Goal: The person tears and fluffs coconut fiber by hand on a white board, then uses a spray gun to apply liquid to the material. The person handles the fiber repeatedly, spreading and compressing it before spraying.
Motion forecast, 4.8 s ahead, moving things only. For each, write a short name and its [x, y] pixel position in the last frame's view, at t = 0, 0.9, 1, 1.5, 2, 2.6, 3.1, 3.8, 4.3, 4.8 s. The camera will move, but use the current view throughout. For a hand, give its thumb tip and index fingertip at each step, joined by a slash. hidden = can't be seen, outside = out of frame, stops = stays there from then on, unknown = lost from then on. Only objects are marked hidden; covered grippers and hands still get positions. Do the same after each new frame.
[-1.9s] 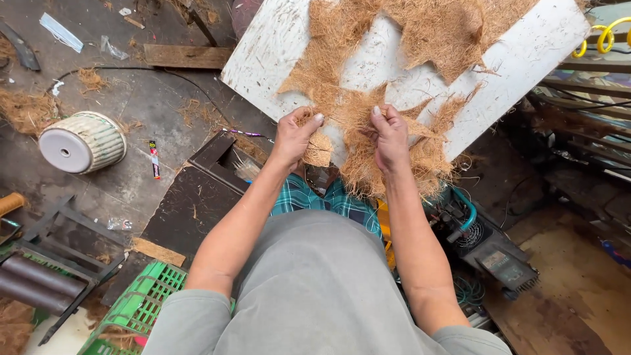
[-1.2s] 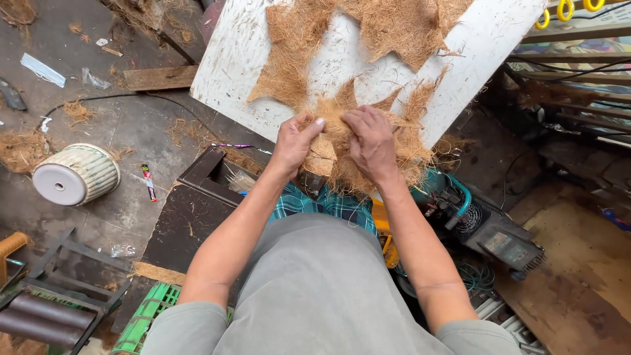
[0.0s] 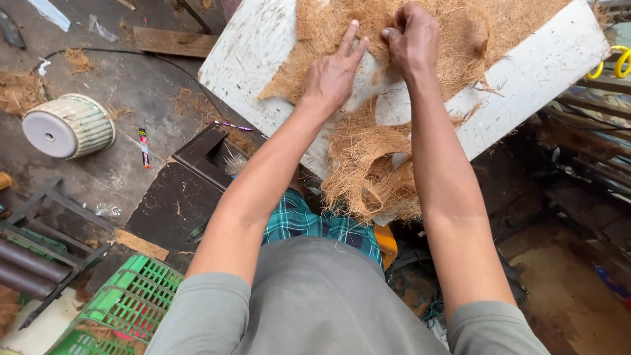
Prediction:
small clump of coconut fiber: hidden [334, 82] [318, 98] [258, 164] [244, 170] [242, 148] [236, 150] [227, 94] [261, 44] [256, 64]
jagged coconut fiber offcut sheet: [370, 166] [370, 166] [370, 166] [370, 166] [370, 166] [370, 166] [370, 166] [367, 171] [386, 180] [393, 190]
thin patch of coconut fiber: [380, 25] [410, 36] [415, 41] [298, 109] [258, 127] [260, 111] [256, 111] hidden hidden hidden
left hand: [346, 59]/[370, 37] [335, 77]/[350, 44] [329, 81]/[334, 55] [249, 134]/[252, 138] [238, 138]/[241, 133] [243, 115]/[248, 116] [237, 117]/[238, 117] [190, 92]/[177, 67] [233, 48]/[210, 26] [379, 255]/[388, 197]
right hand: [389, 31]/[395, 28] [417, 36]/[427, 26] [424, 40]/[434, 29] [303, 119]/[312, 116] [267, 129]/[273, 124] [282, 116]/[276, 112] [265, 113]/[257, 100] [348, 168]/[348, 155] [433, 191]/[430, 188] [445, 204]/[436, 190]

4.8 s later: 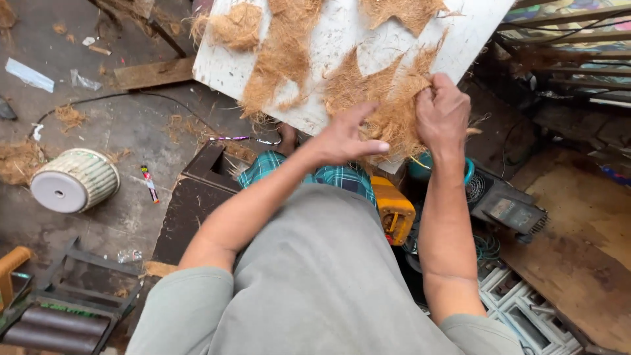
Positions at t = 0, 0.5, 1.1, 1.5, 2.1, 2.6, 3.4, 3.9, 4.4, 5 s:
jagged coconut fiber offcut sheet: [385, 106] [381, 114] [372, 113] [378, 130] [268, 217] [205, 276] [210, 273] stops
long coconut fiber strip: hidden hidden hidden hidden [424, 155] [354, 191] [349, 195] [371, 169] [385, 157] [386, 91]
left hand: [388, 152]/[381, 106] [379, 139]/[387, 124] [398, 135]/[370, 91] [402, 137]/[388, 131] [244, 263]/[236, 248] [208, 295]/[187, 307] [296, 176]/[290, 170] [308, 165]/[295, 157] [321, 178]/[315, 167] [363, 160]/[367, 165]
right hand: [431, 96]/[420, 90] [469, 138]/[471, 147] [520, 146]/[520, 142] [409, 138]/[405, 139] [428, 158]/[421, 160] [342, 199]/[342, 154] [389, 206]/[381, 193] [407, 158]/[410, 152] [425, 118]/[425, 114] [423, 86]/[418, 67]

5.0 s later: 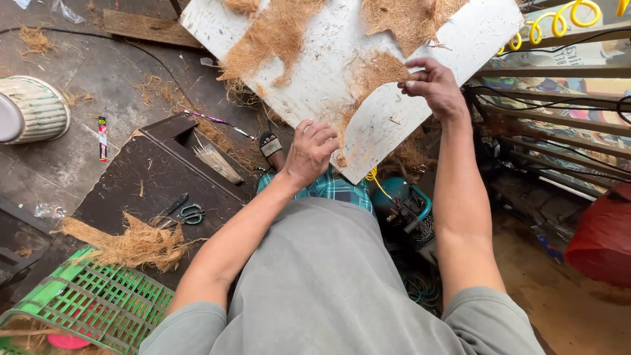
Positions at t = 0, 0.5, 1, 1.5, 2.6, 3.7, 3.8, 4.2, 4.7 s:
long coconut fiber strip: [373, 79] [380, 71] [383, 60] [393, 73] [387, 59] [382, 54] stops
thin curled coconut fiber strand: hidden hidden hidden hidden hidden [374, 119] [369, 117] [276, 176] [271, 136]
left hand: [334, 142]/[336, 148] [359, 100]/[351, 80] [366, 92]/[361, 83] [386, 106]/[382, 101] [364, 90]/[360, 83] [367, 92]/[358, 82] [364, 96]/[355, 89] [272, 153]/[272, 150] [237, 106]/[228, 101]
right hand: [408, 87]/[407, 67] [413, 82]/[413, 70] [415, 53]/[416, 57] [422, 53]/[417, 56] [419, 44]/[419, 46] [378, 63]/[394, 56] [376, 62]/[392, 56] [374, 62]/[390, 55] [320, 89]/[317, 84]

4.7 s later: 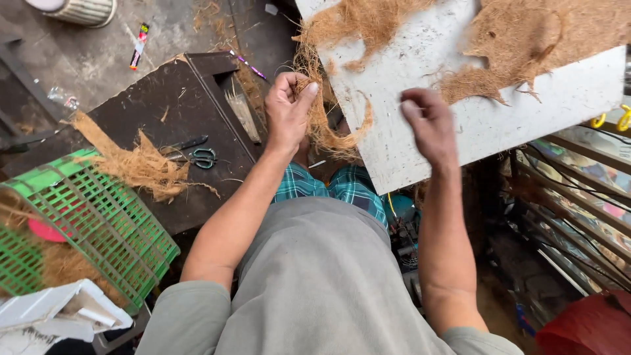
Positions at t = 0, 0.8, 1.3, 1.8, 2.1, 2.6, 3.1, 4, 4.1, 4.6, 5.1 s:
thin curled coconut fiber strand: [333, 128] [321, 125] [415, 78] [506, 4] [525, 13] [500, 7] [489, 15] hidden hidden hidden hidden
left hand: [313, 84]/[305, 75] [297, 111]/[299, 105] [384, 58]/[390, 52] outside [493, 10]/[495, 13] outside outside [479, 39]/outside [479, 41]/outside [473, 48]/outside [477, 25]/[482, 1]
right hand: [402, 101]/[401, 94] [356, 143]/[353, 147] [448, 110]/[448, 102] [514, 45]/[515, 36] [538, 41]/[544, 31] [518, 23]/[520, 30] [500, 27]/[503, 36] outside outside outside unknown

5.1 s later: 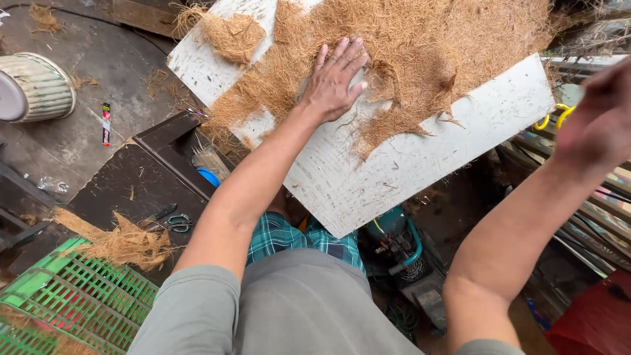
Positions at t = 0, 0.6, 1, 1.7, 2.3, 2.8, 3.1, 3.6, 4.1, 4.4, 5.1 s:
small flat coconut fiber scrap: [289, 22] [282, 15] [277, 11] [341, 82] [338, 109] [253, 123] [272, 139] [372, 136] [376, 84] hidden hidden
left hand: [365, 84]/[367, 57] [280, 37]/[261, 7] [267, 24]/[266, 20] [330, 98]/[333, 93] [315, 114]/[322, 116] [235, 125]/[238, 122] [255, 145]/[257, 145] [380, 177]/[387, 171] [391, 118]/[392, 93] [366, 96]/[371, 77] [337, 78]/[334, 85]

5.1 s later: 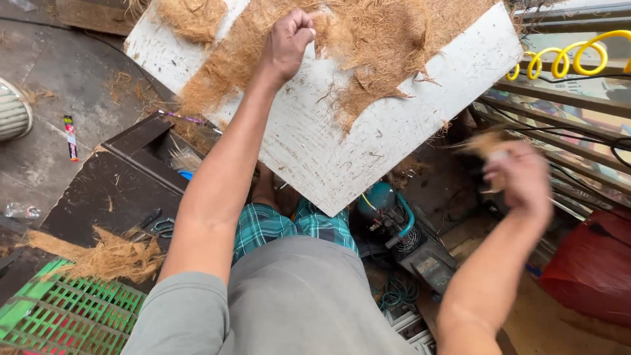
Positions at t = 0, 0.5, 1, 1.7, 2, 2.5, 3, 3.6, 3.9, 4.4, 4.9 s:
small tuft of coconut fiber: [321, 28] [324, 90] [363, 101] [317, 143] [296, 175] [275, 195] [273, 198] [272, 183] [282, 173] [299, 165] [317, 148]
left hand: [311, 34]/[308, 41] [308, 95]/[309, 99] [353, 117]/[361, 103] [305, 147]/[307, 147] [294, 183]/[296, 180] [269, 205]/[273, 211] [266, 202]/[270, 208] [270, 189]/[271, 196] [278, 186]/[280, 190] [286, 171]/[289, 173] [300, 157]/[302, 152]
right hand: [492, 162]/[500, 156] [381, 100]/[381, 90] [386, 81]/[387, 83] [387, 161]/[385, 158] [296, 192]/[298, 186] [288, 204]/[283, 201] [284, 201]/[281, 200] [281, 187]/[274, 187] [295, 180]/[289, 180] [306, 167]/[305, 159] [336, 137]/[330, 144]

